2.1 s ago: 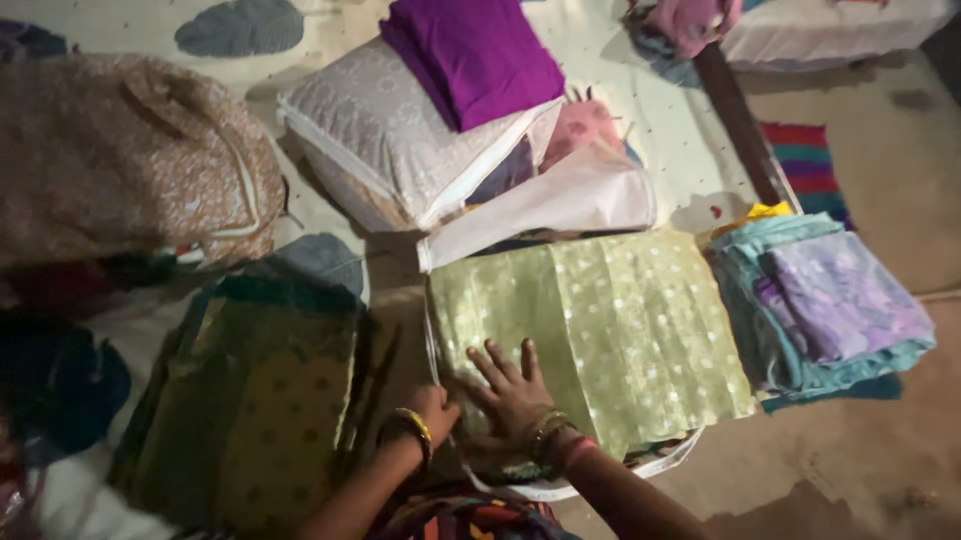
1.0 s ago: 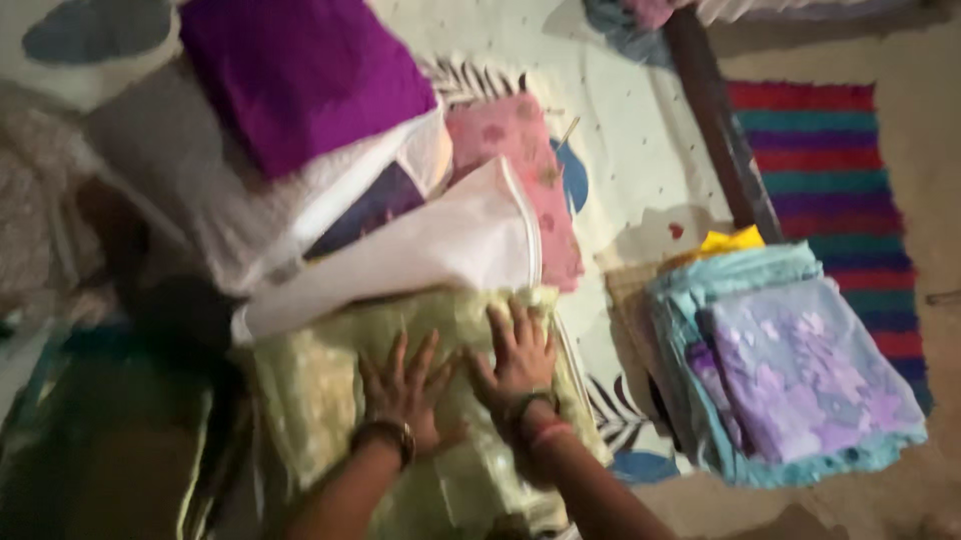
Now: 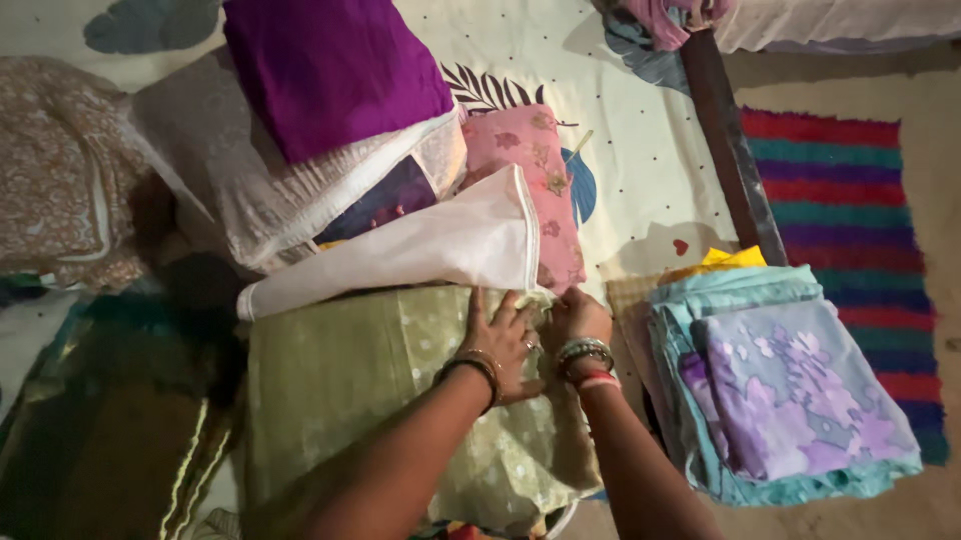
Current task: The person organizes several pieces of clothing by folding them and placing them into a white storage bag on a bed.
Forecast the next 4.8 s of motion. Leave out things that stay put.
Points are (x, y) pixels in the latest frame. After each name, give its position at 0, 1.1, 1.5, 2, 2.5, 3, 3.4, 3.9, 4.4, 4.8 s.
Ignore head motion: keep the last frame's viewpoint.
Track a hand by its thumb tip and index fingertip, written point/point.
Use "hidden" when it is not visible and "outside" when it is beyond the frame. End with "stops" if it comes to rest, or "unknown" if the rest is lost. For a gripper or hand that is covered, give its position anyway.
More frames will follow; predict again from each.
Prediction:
white and beige floral zippered storage bag: (413, 353) (425, 348) (431, 432) (450, 426) (420, 410) (408, 411) (390, 426) stops
left hand: (542, 388)/(530, 326) (487, 400)/(455, 345) (395, 490)/(355, 472) (354, 503)/(362, 496) outside/(385, 523) (531, 507)/(541, 487) (541, 539)/(550, 517) outside/(542, 523) outside/(558, 533) outside/(559, 531)
right hand: (554, 302)/(561, 304) (541, 426)/(512, 403) outside/(538, 529) (629, 518)/(611, 504) (576, 527)/(561, 517) (573, 534)/(561, 518) (544, 484)/(552, 449) (588, 419)/(575, 409) (530, 316)/(525, 313) (545, 296)/(544, 290)

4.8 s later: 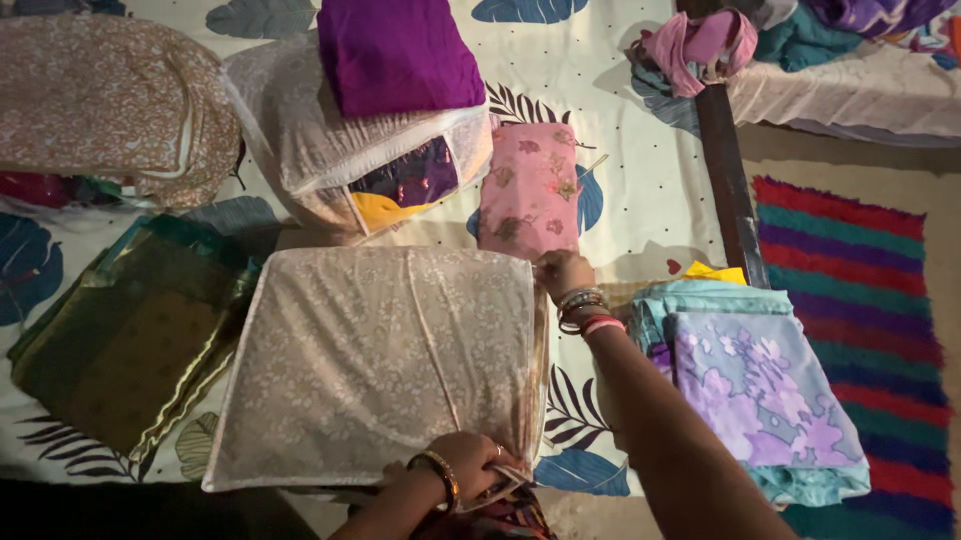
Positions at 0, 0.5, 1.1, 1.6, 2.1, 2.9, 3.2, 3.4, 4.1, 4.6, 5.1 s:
white and beige floral zippered storage bag: (383, 370) (386, 375) (384, 388) (383, 377) (372, 361) (383, 379) (379, 377) (382, 366) (390, 344) (400, 344) (401, 346)
left hand: (505, 476)/(517, 469) (506, 485)/(514, 478) (513, 507)/(530, 497) (501, 451)/(513, 437) (504, 468)/(517, 460) (509, 483)/(519, 467) (510, 492)/(523, 482) (491, 490)/(510, 474) (509, 457)/(505, 450) (500, 479)/(511, 471) (532, 461)/(526, 448)
right hand: (539, 270)/(539, 265) (549, 323)/(546, 326) (560, 325)/(553, 323) (512, 376)/(511, 361) (510, 324)/(513, 312) (542, 371)/(545, 371) (539, 493)/(545, 492) (525, 495)/(531, 499) (512, 467)/(521, 468) (533, 470)/(540, 467) (540, 454)/(537, 455)

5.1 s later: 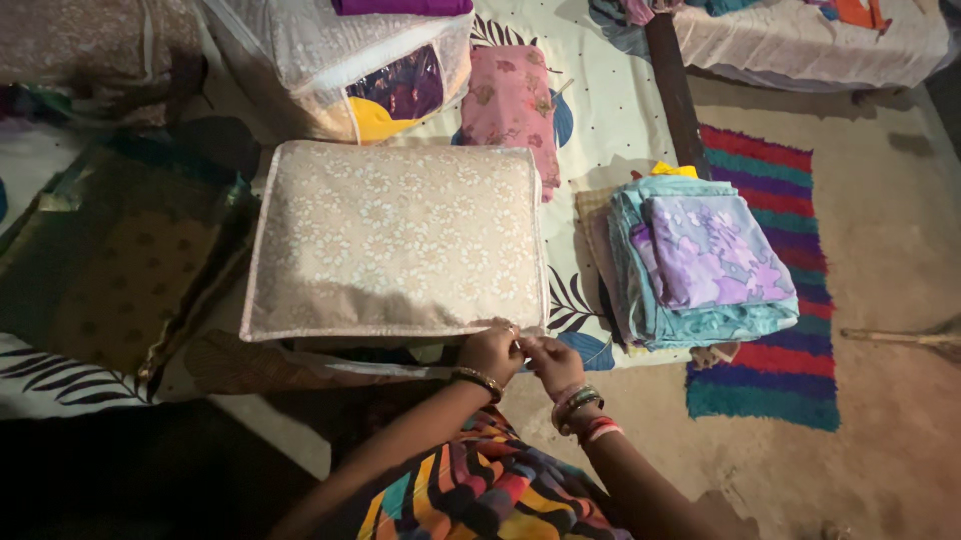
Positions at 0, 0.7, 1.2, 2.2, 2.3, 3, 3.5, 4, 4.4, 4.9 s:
left hand: (523, 346)/(517, 336) (505, 338)/(503, 342) (510, 347)/(509, 349) (505, 362)/(514, 344) (503, 358)/(514, 349) (499, 352)/(508, 343) (508, 379)/(489, 375) (525, 350)/(524, 362) (531, 338)/(520, 343) (511, 342)/(507, 346)
right hand: (530, 339)/(526, 343) (523, 322)/(523, 334) (521, 336)/(522, 342) (524, 331)/(522, 338) (510, 335)/(516, 346) (544, 341)/(553, 347) (545, 347)/(552, 353) (523, 360)/(534, 365) (543, 343)/(537, 341) (536, 321)/(539, 338)

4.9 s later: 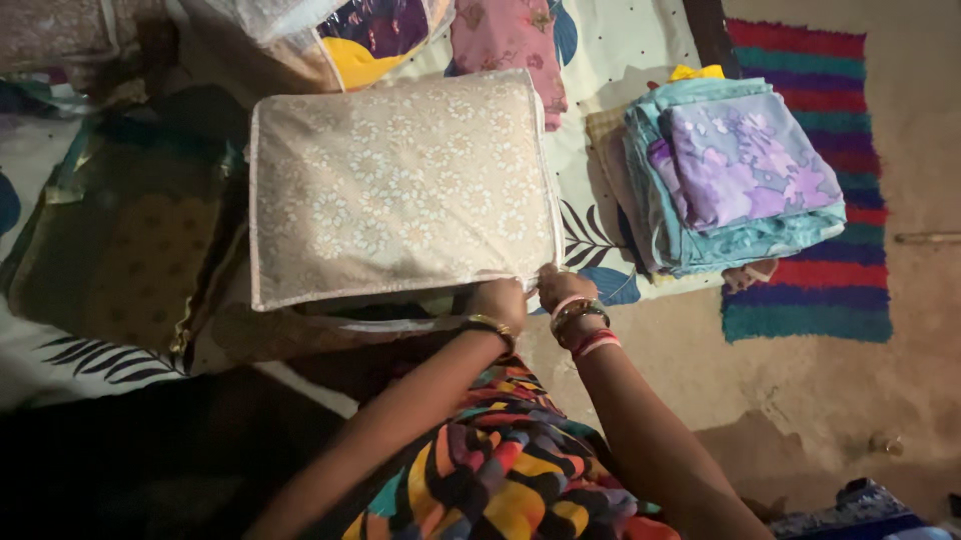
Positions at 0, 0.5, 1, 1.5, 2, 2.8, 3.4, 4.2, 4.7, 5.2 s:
white and beige floral zippered storage bag: (402, 193) (403, 195) (407, 199) (420, 195) (417, 193) (445, 197) (431, 174) (428, 180) (451, 183) (440, 184)
left hand: (521, 294)/(518, 299) (479, 302)/(470, 302) (399, 312)/(394, 308) (315, 320)/(311, 321) (282, 305)/(280, 304) (319, 300)/(321, 297) (335, 302)/(326, 299) (305, 284)/(305, 280) (321, 290)/(333, 281) (303, 192)/(301, 181)
right hand: (547, 272)/(552, 289) (543, 270)/(545, 282) (549, 271)/(549, 283) (554, 276)/(557, 284) (511, 264)/(525, 242) (320, 303)/(301, 280) (364, 300)/(366, 309) (359, 300)/(350, 317) (375, 296)/(369, 308) (373, 302)/(370, 320)

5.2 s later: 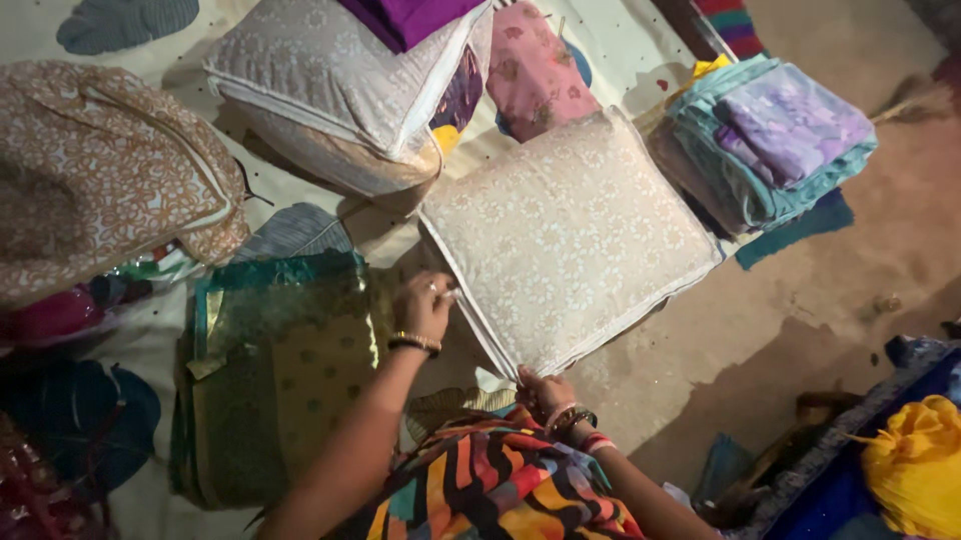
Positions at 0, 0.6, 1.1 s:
left hand: (452, 296)/(447, 287) (433, 261)/(426, 256) (430, 236)/(420, 233)
right hand: (522, 366)/(527, 383) (446, 285)/(452, 264) (451, 279)/(457, 280)

